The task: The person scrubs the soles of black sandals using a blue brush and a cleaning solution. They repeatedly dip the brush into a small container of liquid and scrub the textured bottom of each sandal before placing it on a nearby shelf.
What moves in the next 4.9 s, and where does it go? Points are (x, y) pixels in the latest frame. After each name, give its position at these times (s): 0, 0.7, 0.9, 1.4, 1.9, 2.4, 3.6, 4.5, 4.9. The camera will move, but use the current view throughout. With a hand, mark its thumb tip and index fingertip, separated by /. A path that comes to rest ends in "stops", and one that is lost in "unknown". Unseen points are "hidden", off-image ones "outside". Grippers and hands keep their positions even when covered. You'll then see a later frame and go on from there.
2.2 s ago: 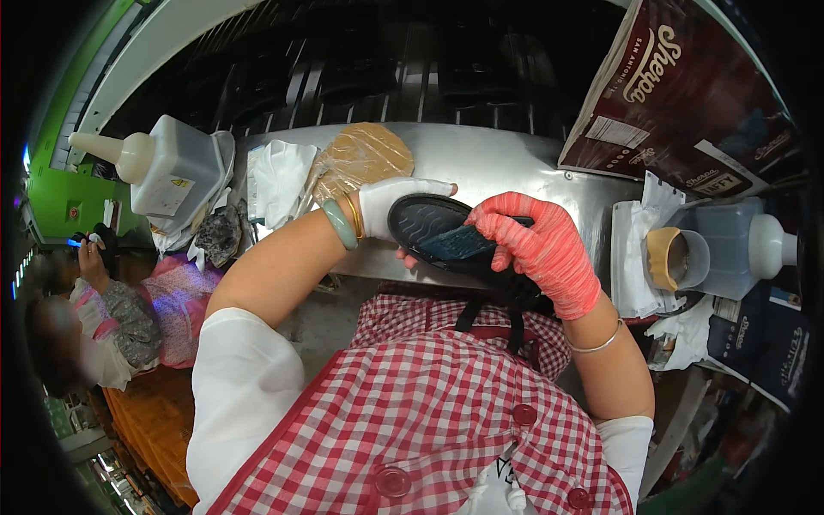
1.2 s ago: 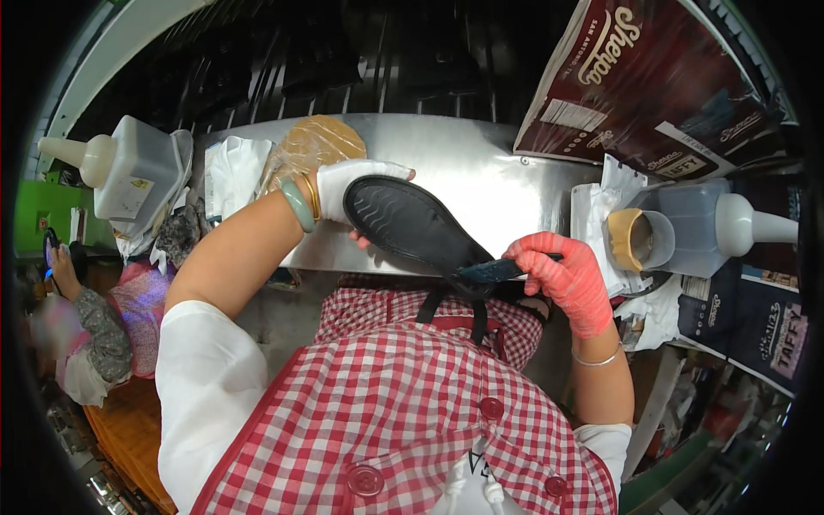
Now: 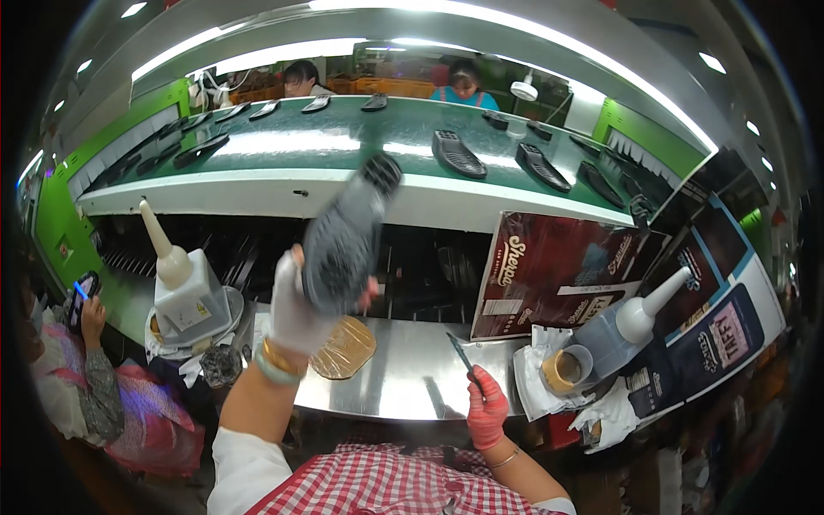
blue brush: (463, 359) hidden hidden hidden hidden hidden (607, 504) (611, 440) (583, 440)
white funnel-shaped spout: (646, 309) (646, 309) (646, 309) (663, 311) (616, 392) (625, 406) (567, 480) hidden hidden
left hand: (301, 246)/(357, 250) (576, 336)/(578, 316) (624, 303)/(617, 267) (665, 313)/(667, 304) (616, 404)/(620, 388) (627, 410)/(638, 390) (552, 492)/(580, 489) (445, 440)/(452, 428) (442, 442)/(447, 430)
right hand: (472, 387)/(476, 372) (427, 381)/(417, 359) (428, 375)/(420, 349) (445, 373)/(442, 347) (441, 369)/(446, 351) (437, 377)/(434, 359) (554, 505)/(585, 502) (593, 433)/(599, 432) (568, 429)/(577, 426)

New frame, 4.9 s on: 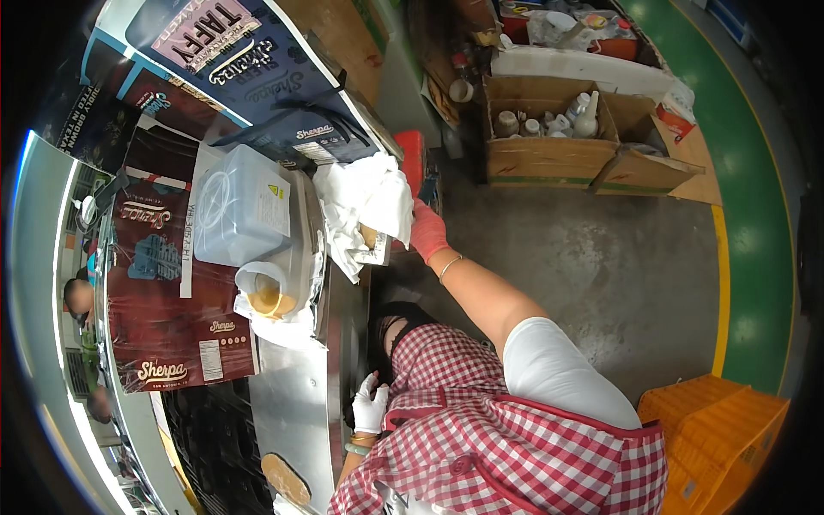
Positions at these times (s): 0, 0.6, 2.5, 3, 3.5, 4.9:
blue brush: (431, 196) (460, 215) (265, 375) (244, 393) (245, 423) (268, 275)
black sandal sole: hidden hidden outside outside outside (290, 419)
left hand: (384, 386)/(375, 373) (380, 384)/(373, 370) (184, 503)/(171, 500) outside outside (302, 433)/(315, 414)
right hand: (406, 218)/(408, 203) (450, 249)/(445, 231) (308, 391)/(276, 402) (282, 407)/(259, 402) (279, 436)/(257, 427) (253, 257)/(261, 248)

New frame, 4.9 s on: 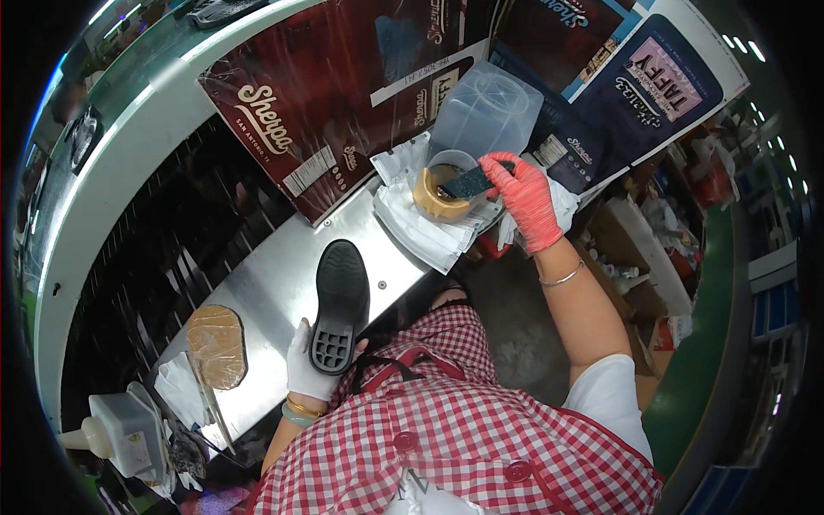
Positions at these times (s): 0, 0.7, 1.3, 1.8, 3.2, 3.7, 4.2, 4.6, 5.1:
blue brush: (471, 182) (422, 241) (363, 281) (347, 325) (309, 367) (375, 315) (470, 188) (470, 189) (316, 304)
black sandal sole: (340, 304) (330, 291) (323, 295) (299, 293) (333, 369) (303, 348) (282, 343) (295, 348) (261, 300)
left hand: (304, 322)/(338, 315) (286, 307)/(325, 281) (272, 318)/(326, 282) (267, 315)/(306, 275) (285, 305)/(359, 333) (261, 317)/(312, 314) (249, 375)/(276, 353) (252, 373)/(290, 357) (246, 341)/(283, 299)
right hand: (489, 162)/(485, 161) (471, 199)/(456, 203) (387, 246)/(379, 250) (366, 296)/(358, 297) (295, 343)/(304, 346) (397, 277)/(388, 280) (487, 169)/(483, 167) (495, 165)/(489, 169) (350, 264)/(331, 265)

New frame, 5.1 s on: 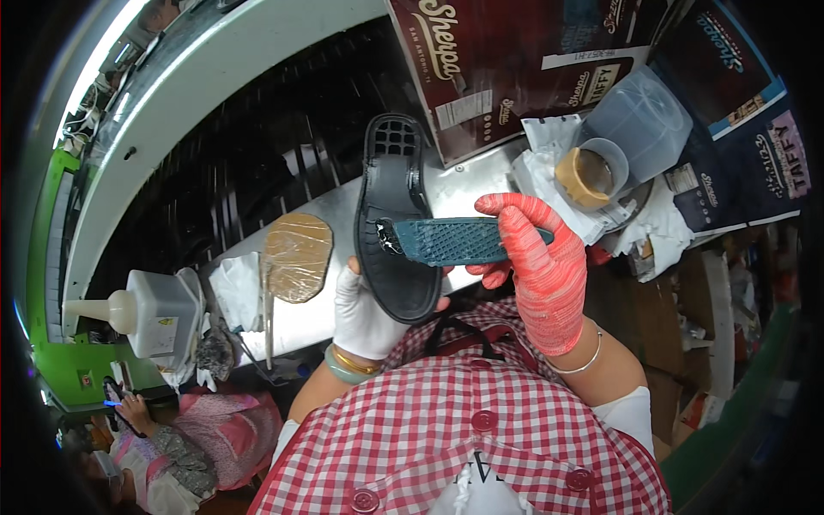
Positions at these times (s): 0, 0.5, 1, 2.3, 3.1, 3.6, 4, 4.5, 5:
blue brush: (456, 241) (449, 242) (470, 186) (405, 306) (359, 286) (388, 272) (431, 263) (421, 268) (421, 304)
black sandal sole: (397, 216) (406, 221) (412, 235) (409, 240) (386, 279) (395, 275) (393, 275) (406, 281) (404, 286)
left hand: (348, 257)/(403, 227) (369, 280)/(424, 237) (388, 316)/(435, 258) (346, 268)/(400, 243) (353, 246)/(385, 276) (355, 233)/(381, 279) (350, 236)/(370, 271) (362, 239)/(392, 281) (354, 251)/(395, 280)
right hand: (512, 211)/(485, 206) (493, 228)/(475, 215) (518, 163)/(496, 159) (430, 287)/(419, 284) (366, 258)/(366, 262) (399, 239)/(397, 249) (446, 234)/(442, 243) (465, 268)/(450, 256) (474, 329)/(461, 300)

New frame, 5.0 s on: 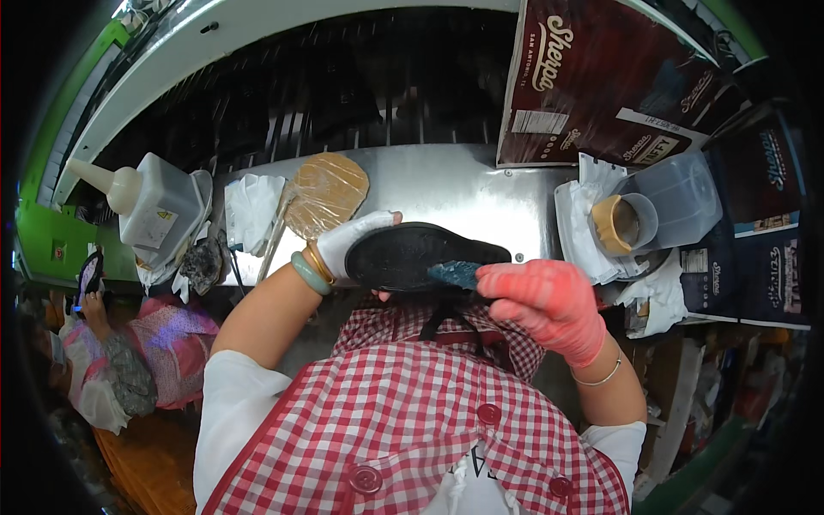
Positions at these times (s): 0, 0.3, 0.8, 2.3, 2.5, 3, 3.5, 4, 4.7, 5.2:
blue brush: (458, 274) (610, 188) (552, 191) (518, 208) (527, 206) (508, 209) (503, 205) (506, 209) (537, 211) (656, 243)
black sandal sole: (422, 259) (380, 166) (338, 245) (303, 191) (259, 79) outside stops
black sandal sole: hidden hidden (122, 46) (122, 46) (122, 46) (122, 46) (140, 40) (145, 40) (301, 103) (455, 232)
left hand: (395, 206)/(422, 249) (391, 242)/(379, 160) (331, 255)/(304, 196) (353, 178)/(319, 91) (256, 201)/(264, 90) (304, 5)/outside (141, 63)/(117, 65) (141, 62)/(126, 63) (300, 218)/(248, 155) (393, 235)/(417, 235)
right hand: (499, 314)/(497, 283) (668, 243)/(647, 203) (597, 225)/(580, 202) (565, 222)/(546, 211) (552, 231)/(545, 210) (511, 243)/(519, 222) (492, 242)/(485, 223) (494, 249)/(482, 229) (516, 252)/(519, 229) (678, 260)/(677, 245)

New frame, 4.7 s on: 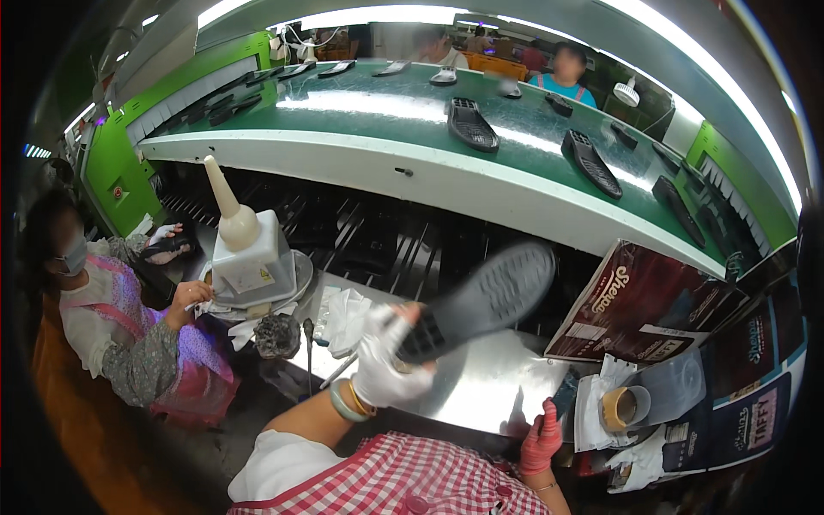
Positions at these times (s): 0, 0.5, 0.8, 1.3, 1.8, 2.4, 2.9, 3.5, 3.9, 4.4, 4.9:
blue brush: (564, 393) (645, 419) (643, 415) (638, 414) (619, 421) (566, 412) (541, 429) (536, 439) (529, 433) (530, 435) (608, 426)
black sandal sole: (479, 301) (504, 397) (516, 405) (552, 398) (538, 397) (546, 398) (544, 388) (544, 416) (520, 439) (519, 443) (540, 384)
left hand: (424, 360)/(411, 304) (459, 387)/(472, 392) (488, 392)/(506, 408) (525, 391)/(536, 385) (504, 375)/(524, 388) (502, 373)/(534, 391) (501, 367)/(535, 377) (516, 377)/(543, 408) (525, 385)/(538, 429) (527, 381)/(526, 440) (509, 371)/(523, 371)
right hand: (539, 419)/(548, 403) (659, 430)/(660, 420) (655, 415)/(653, 411) (655, 414)/(650, 410) (645, 423)/(636, 420) (595, 409)/(583, 408) (563, 429)/(557, 424) (558, 432)/(551, 426) (548, 415)/(537, 417) (550, 423)/(541, 425) (642, 427)/(630, 423)

